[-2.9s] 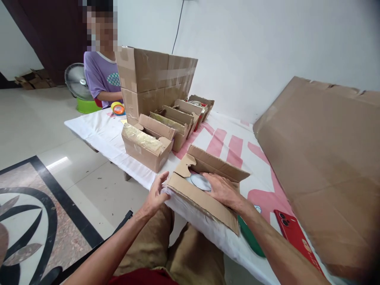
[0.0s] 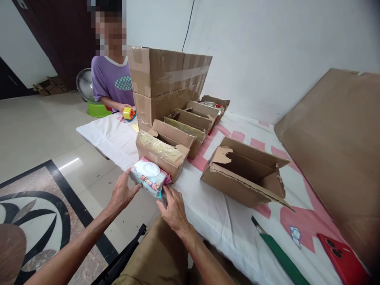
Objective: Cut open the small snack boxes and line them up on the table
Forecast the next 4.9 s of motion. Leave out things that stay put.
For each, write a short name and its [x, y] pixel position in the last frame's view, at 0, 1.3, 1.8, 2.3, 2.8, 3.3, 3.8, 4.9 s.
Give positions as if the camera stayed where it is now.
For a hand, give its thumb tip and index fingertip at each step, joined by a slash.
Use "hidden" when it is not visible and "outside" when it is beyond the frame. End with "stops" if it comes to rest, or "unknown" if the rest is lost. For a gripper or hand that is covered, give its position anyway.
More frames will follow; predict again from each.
small cardboard box with torn flap: [245, 174] [245, 174] [245, 174] [245, 174] [245, 174] [245, 174] [245, 174] [237, 220]
pack of wet wipes: [150, 176] [174, 153] [173, 152] [173, 152] [172, 152] stops
small cardboard box with yellow-taped flap: [164, 150] [184, 133] stops
left hand: [139, 182]/[131, 168] [166, 157]/[160, 146] [162, 156]/[158, 147] [164, 156]/[159, 147] [162, 156]/[159, 147] [161, 157]/[159, 147] [160, 158]/[159, 148] [203, 209]/[192, 179]
right hand: [160, 199]/[161, 186] [182, 166]/[182, 159] [181, 167]/[181, 161] [178, 169]/[180, 159] [175, 171]/[178, 159] [177, 169]/[179, 160] [175, 178]/[176, 165] [276, 266]/[285, 238]

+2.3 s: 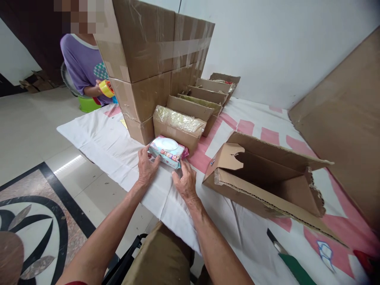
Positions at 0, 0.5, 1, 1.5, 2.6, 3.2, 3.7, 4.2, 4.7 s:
small cardboard box with torn flap: [267, 182] [267, 182] [267, 182] [267, 182] [254, 257] [239, 252] [240, 264] [243, 283] [166, 182]
left hand: [157, 156]/[150, 145] [155, 157]/[150, 146] [154, 158]/[151, 146] [153, 159]/[151, 147] [204, 243]/[189, 193] [154, 253]/[154, 206] [131, 224]/[136, 208] [174, 278]/[173, 210] [106, 190]/[122, 176]
right hand: [175, 172]/[177, 159] [171, 174]/[174, 159] [173, 172]/[175, 160] [171, 183]/[172, 166] outside outside unknown

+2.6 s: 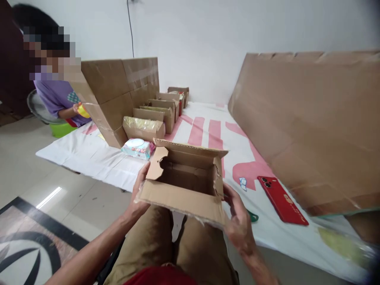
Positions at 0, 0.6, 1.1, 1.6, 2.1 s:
small cardboard box with torn flap: [185, 180] [189, 190] [183, 189] [175, 187] [135, 157]
left hand: [158, 180]/[150, 161] [132, 197]/[132, 178] [119, 198]/[121, 188] [145, 204]/[143, 174] [95, 167]/[105, 162]
right hand: [214, 201]/[219, 181] [206, 216]/[215, 195] unknown

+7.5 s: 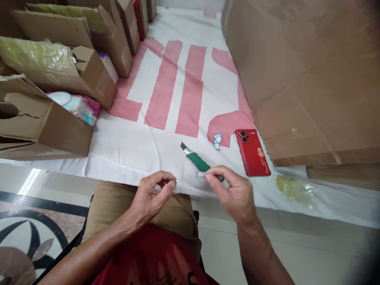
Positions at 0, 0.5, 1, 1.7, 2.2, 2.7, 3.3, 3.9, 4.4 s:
small cardboard box with torn flap: [36, 127] [36, 127] [36, 127] [36, 127] [36, 127] outside [17, 120] stops
small blue-edged white label: [201, 174] [220, 149] [217, 148] [221, 144] stops
left hand: [173, 181]/[175, 184] [160, 176]/[167, 174] [159, 177]/[167, 174] [120, 192]/[130, 185] [18, 164]/outside [32, 147]/[20, 137] outside outside outside
right hand: [207, 172]/[205, 175] [222, 147]/[224, 151] [223, 145]/[223, 149] [159, 176]/[160, 179] [102, 157]/[100, 147] [92, 154]/[87, 138] [77, 171]/[69, 171] [71, 172]/[63, 173] outside

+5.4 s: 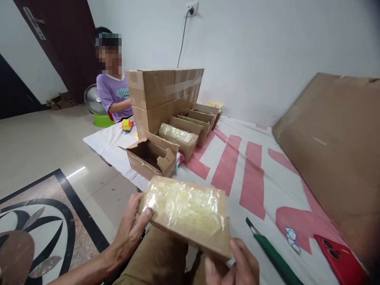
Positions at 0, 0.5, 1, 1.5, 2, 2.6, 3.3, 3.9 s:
small cardboard box with torn flap: [151, 157] [151, 157] [157, 157] [162, 155] [167, 154] [167, 154] [164, 156] [164, 156]
tape-covered cardboard snack box: [186, 214] [216, 206] [214, 208] [207, 207] [211, 208] [209, 208] [206, 202] [231, 233]
left hand: [149, 204]/[153, 196] [152, 190]/[145, 179] [161, 176]/[147, 163] unknown

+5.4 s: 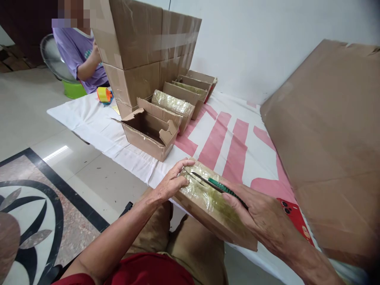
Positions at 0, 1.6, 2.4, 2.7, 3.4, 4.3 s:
tape-covered cardboard snack box: [214, 202] [212, 201] [217, 202] [220, 198] [219, 196] [222, 204]
green utility knife: [220, 187] [335, 265] [269, 247] [269, 247] hidden hidden
left hand: [187, 184]/[194, 164] [183, 182]/[189, 165] [185, 190]/[180, 176] [185, 191]/[179, 177] [187, 203]/[178, 180] [193, 209]/[201, 206]
right hand: [226, 193]/[215, 181] [359, 273]/[345, 255] [260, 221]/[257, 200] [256, 186]/[246, 184] [233, 224]/[232, 222] [229, 201]/[224, 194]

